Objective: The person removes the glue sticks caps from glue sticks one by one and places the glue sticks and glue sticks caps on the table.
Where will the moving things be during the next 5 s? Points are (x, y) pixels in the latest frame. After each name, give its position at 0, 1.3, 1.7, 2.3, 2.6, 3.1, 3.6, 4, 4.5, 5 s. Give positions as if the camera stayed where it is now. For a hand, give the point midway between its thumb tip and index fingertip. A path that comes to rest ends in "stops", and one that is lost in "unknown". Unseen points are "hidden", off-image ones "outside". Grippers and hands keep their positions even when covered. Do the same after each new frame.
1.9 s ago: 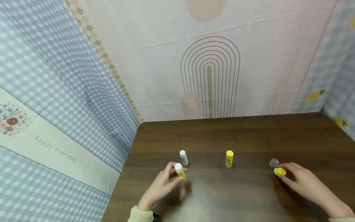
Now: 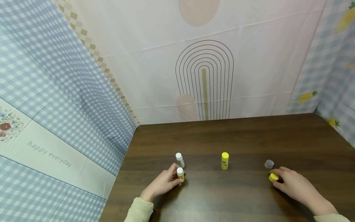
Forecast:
large yellow glue stick: (225, 163) (225, 163) (225, 163) (225, 163) (225, 162) (225, 162) (224, 162) (217, 155) (210, 156) hidden
large yellow glue stick cap: (225, 156) (225, 156) (225, 156) (225, 156) (224, 156) (224, 156) (225, 156) (224, 149) (221, 153) hidden
left hand: (184, 176) (181, 177) (167, 161) (219, 163) (228, 164) (228, 165) (226, 166) (219, 159) (211, 160) unknown

